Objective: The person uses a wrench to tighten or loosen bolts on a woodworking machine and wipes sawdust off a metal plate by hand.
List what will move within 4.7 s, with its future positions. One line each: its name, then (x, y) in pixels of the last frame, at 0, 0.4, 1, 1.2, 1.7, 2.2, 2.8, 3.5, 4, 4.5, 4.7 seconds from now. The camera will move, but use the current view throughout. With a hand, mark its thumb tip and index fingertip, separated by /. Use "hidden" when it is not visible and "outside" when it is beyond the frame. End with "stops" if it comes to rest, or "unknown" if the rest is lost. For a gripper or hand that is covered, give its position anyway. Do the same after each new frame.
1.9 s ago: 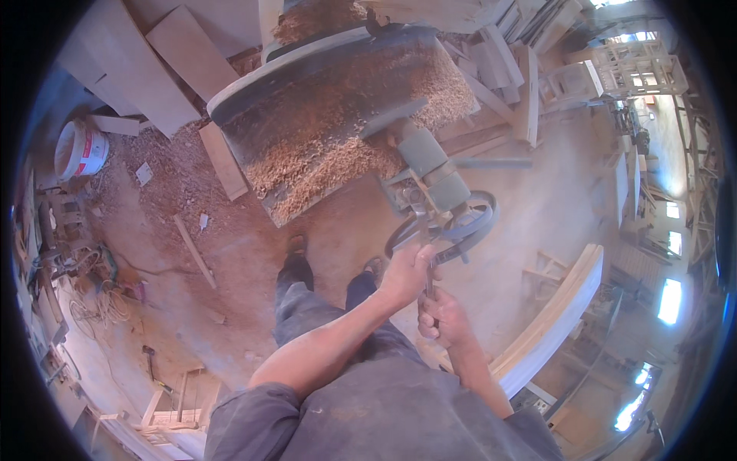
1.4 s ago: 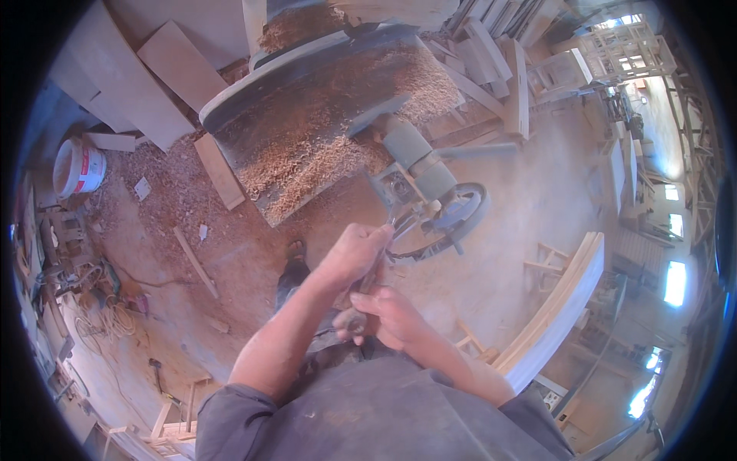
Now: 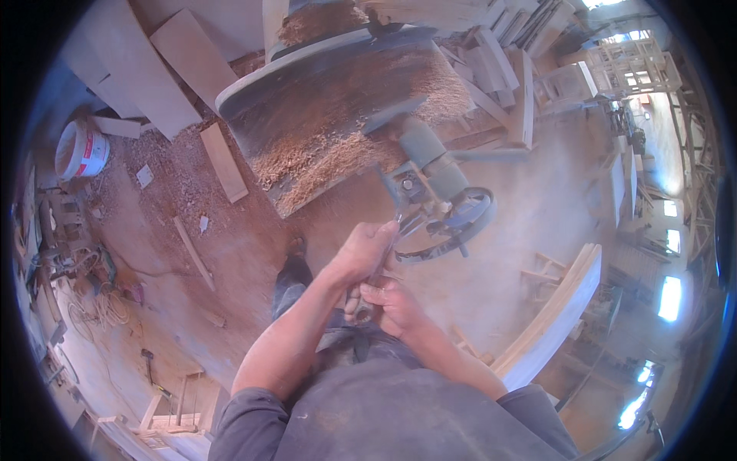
long silver ring wrench: (381, 260) (380, 252) (397, 263) (386, 260) (391, 263) (419, 265) (430, 258) (492, 232) (478, 191) (476, 186) (480, 182)
left hand: (395, 225)/(395, 248) (396, 215)/(399, 229) (405, 219)/(409, 234) (400, 219)/(404, 235) (402, 223)/(405, 239) (416, 222)/(421, 235) (433, 256)/(434, 262) (446, 239)/(432, 234) (479, 225)/(456, 220) (446, 242)/(420, 241) (475, 219)/(451, 221)
right hand: (364, 286)/(354, 289) (355, 283)/(347, 284) (383, 291)/(375, 290) (370, 288)/(362, 288) (372, 292)/(366, 293) (414, 291)/(407, 293) (417, 302)/(411, 308) (505, 258)/(501, 264) (499, 209)/(497, 219) (489, 198)/(492, 207) (494, 196)/(498, 206)

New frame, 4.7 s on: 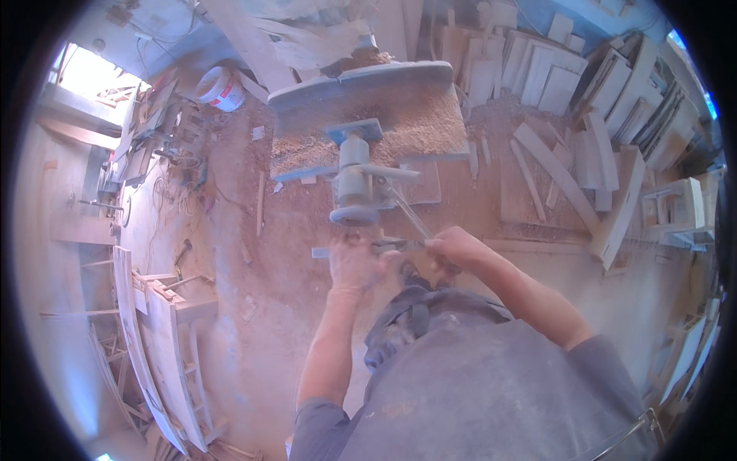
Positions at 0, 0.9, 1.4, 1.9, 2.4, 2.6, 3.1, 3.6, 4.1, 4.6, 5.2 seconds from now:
long silver ring wrench: (416, 221) (410, 226) (432, 216) (436, 203) (435, 200) (437, 155) (440, 153) (430, 202) (416, 221) (444, 163) (448, 173)
left hand: (397, 255)/(371, 243) (423, 249)/(422, 247) (446, 225)/(452, 229) (453, 208)/(462, 213) (460, 202)/(472, 201) (457, 150)/(470, 146) (439, 152)/(452, 148) (431, 199)/(447, 205) (416, 216)/(418, 225) (440, 167)/(450, 169) (436, 170)/(439, 167)
right hand: (428, 244)/(432, 258) (417, 258)/(417, 264) (447, 236)/(449, 241) (459, 216)/(463, 221) (469, 212)/(467, 218) (472, 151)/(471, 154) (478, 151)/(480, 156) (465, 230)/(465, 240) (432, 261)/(434, 274) (474, 168)/(479, 174) (476, 176)/(476, 180)

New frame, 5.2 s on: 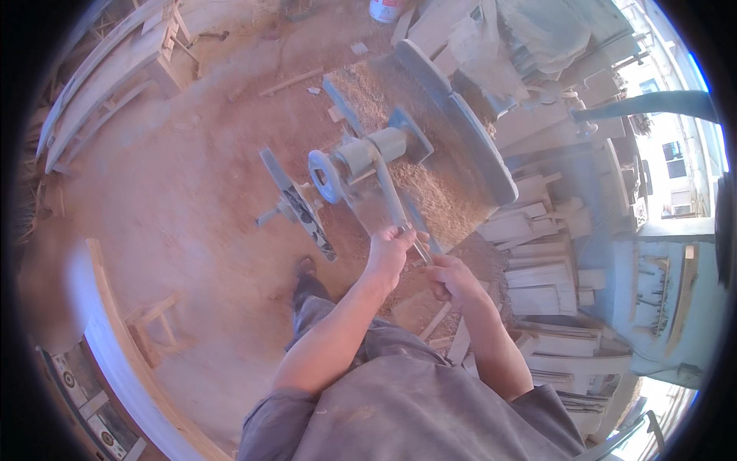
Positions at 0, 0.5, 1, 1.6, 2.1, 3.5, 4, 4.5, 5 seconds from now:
long silver ring wrench: (417, 242) (461, 253) (463, 212) (401, 308) (380, 323) (338, 352) (333, 336) (343, 271) (307, 107)
large dark spoked handwheel: (296, 204) (296, 204) (296, 204) (300, 203) (304, 214) stops
left hand: (414, 229)/(418, 231) (362, 276)/(358, 263) (286, 213)/(283, 197) (310, 168)/(310, 169) (286, 163)/(289, 162) (288, 177)/(291, 173) (287, 183)/(288, 179) (281, 167)/(284, 171) (342, 56)/(360, 41)
right hand: (428, 270)/(424, 272) (458, 280)/(457, 286) (446, 247)/(445, 246) (354, 311)/(369, 314) (343, 319)/(355, 324) (303, 340)/(313, 346) (302, 331)/(313, 330) (298, 259)/(300, 263) (262, 129)/(279, 114)

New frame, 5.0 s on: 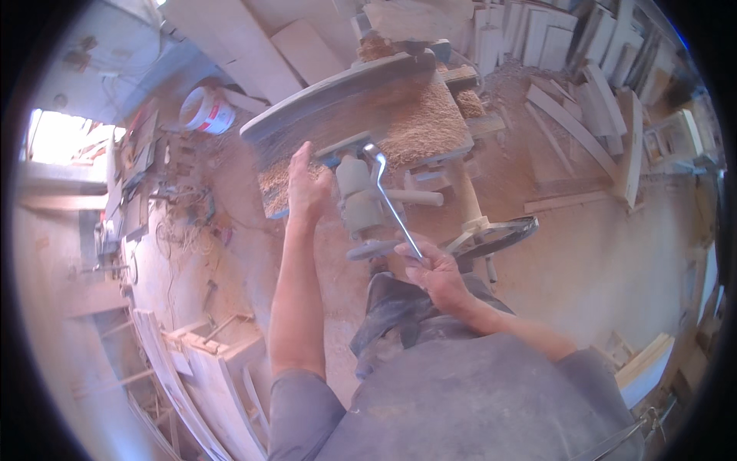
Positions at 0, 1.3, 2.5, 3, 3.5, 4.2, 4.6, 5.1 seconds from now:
long silver ring wrench: (397, 219) (431, 271) (427, 255) (450, 233) (450, 238) (457, 199) (477, 313) (326, 261)
left hand: (322, 169)/(306, 146) (347, 219)/(350, 200) (354, 218)/(344, 201) (355, 219)/(342, 206) (353, 218)/(341, 204) (354, 216)/(347, 204) (367, 269)/(367, 266) (328, 251)/(339, 265)
right hand: (411, 270)/(401, 251) (427, 300)/(418, 297) (444, 284)/(441, 283) (480, 256)/(479, 253) (474, 256)/(479, 248) (502, 209)/(506, 209) (477, 331)/(485, 335) (359, 315)/(363, 305)

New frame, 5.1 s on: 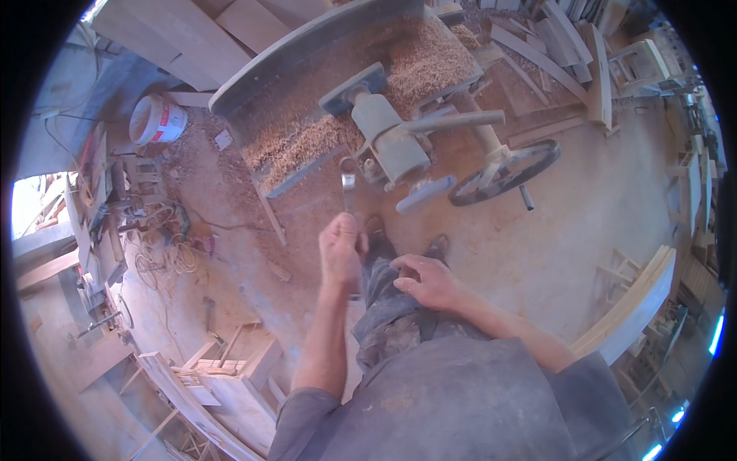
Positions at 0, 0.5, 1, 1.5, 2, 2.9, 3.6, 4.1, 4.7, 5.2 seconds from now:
long silver ring wrench: (350, 228) (305, 171) (308, 184) (302, 181) (308, 189) (333, 224) (396, 233) (384, 239) (379, 236) (378, 232)
left hand: (351, 215)/(366, 229) (325, 174)/(315, 173) (328, 182)/(315, 186) (329, 171)/(317, 175) (332, 178)/(327, 175) (328, 235)/(321, 249) (363, 225)/(374, 234) (380, 194)/(391, 200) (374, 181)/(387, 193) (372, 172)/(384, 183)
right hand: (401, 282)/(400, 269) (427, 287)/(426, 278) (428, 285)/(426, 278) (429, 287)/(427, 279) (427, 287)/(424, 279) (404, 284)/(399, 279) (391, 254)/(388, 250) (377, 266)/(376, 261) (369, 267)/(370, 260) (369, 266)/(368, 261)

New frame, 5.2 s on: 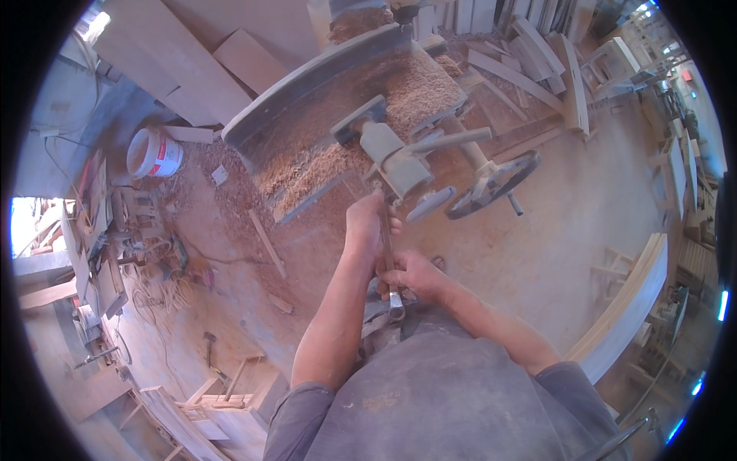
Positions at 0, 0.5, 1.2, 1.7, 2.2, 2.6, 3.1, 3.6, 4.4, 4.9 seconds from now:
long silver ring wrench: (387, 247) (371, 248) (353, 238) (457, 253) (473, 243) (453, 203) (460, 208) (461, 193) (470, 239) (465, 245)
left hand: (378, 193)/(389, 202) (376, 191)/(382, 203) (360, 178)/(366, 194) (377, 196)/(376, 181) (379, 197)/(375, 182) (354, 126)/(344, 115) (360, 128)/(358, 120) (348, 128)/(346, 120) (379, 200)/(381, 178) (380, 198)/(381, 192)
right hand: (382, 278)/(380, 273) (362, 283)/(361, 274) (341, 280)/(340, 272) (423, 281)/(420, 276) (446, 253)/(446, 246) (455, 202)/(438, 198) (467, 203)/(448, 204) (459, 192)/(444, 190) (461, 249)/(455, 243) (464, 247)/(452, 246)

